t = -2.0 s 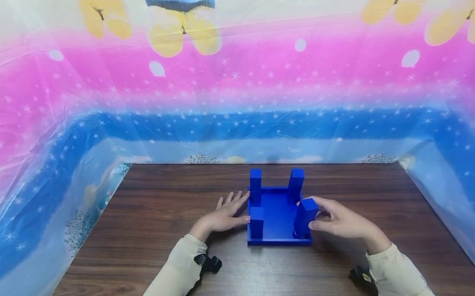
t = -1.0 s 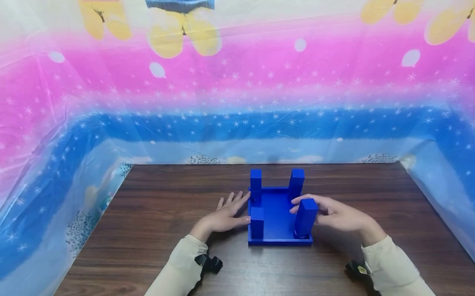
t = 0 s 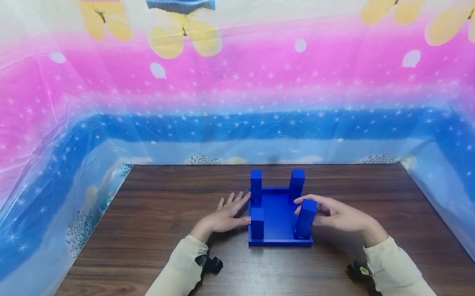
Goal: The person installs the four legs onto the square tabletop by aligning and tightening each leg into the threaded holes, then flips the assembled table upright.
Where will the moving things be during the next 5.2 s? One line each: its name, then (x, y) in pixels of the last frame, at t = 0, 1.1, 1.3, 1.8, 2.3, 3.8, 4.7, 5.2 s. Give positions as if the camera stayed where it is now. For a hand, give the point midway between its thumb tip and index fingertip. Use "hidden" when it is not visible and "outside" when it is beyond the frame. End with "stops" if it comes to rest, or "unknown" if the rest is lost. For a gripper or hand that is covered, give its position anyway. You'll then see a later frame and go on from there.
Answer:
right hand: (294, 209) (295, 212) (296, 213) (296, 214) (297, 214) (294, 209) (296, 215) (298, 219)

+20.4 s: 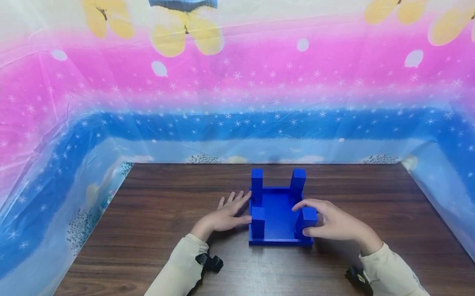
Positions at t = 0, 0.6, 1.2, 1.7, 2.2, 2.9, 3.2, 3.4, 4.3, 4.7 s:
blue square tabletop with attached legs: (279, 215) (279, 215) (279, 215) (279, 215) (279, 215) (280, 217) (280, 218) (280, 221) (288, 231) (289, 228)
blue screw-in table leg: (307, 223) (306, 222) (306, 223) (306, 223) (306, 223) (305, 224) (305, 225) (307, 223) (315, 202) (309, 192)
right hand: (289, 218) (290, 222) (291, 222) (288, 220) (299, 236) (292, 232) (292, 234) (291, 236) (305, 227) unknown

